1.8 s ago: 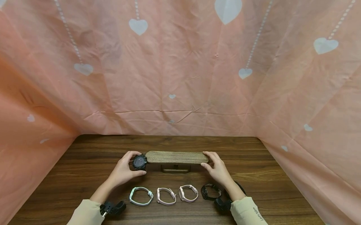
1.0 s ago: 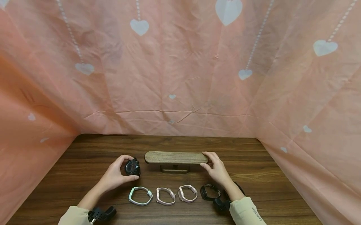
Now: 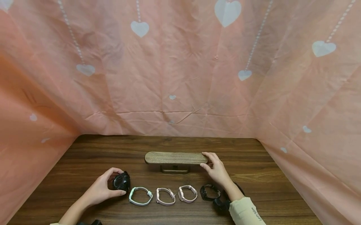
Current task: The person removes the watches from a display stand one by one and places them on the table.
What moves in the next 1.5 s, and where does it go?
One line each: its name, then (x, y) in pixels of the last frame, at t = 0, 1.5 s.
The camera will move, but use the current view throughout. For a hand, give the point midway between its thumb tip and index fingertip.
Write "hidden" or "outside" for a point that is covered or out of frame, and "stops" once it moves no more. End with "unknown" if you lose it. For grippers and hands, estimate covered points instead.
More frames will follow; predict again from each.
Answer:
black round-faced sports watch: (122, 182) (117, 189)
left hand: (128, 182) (118, 190)

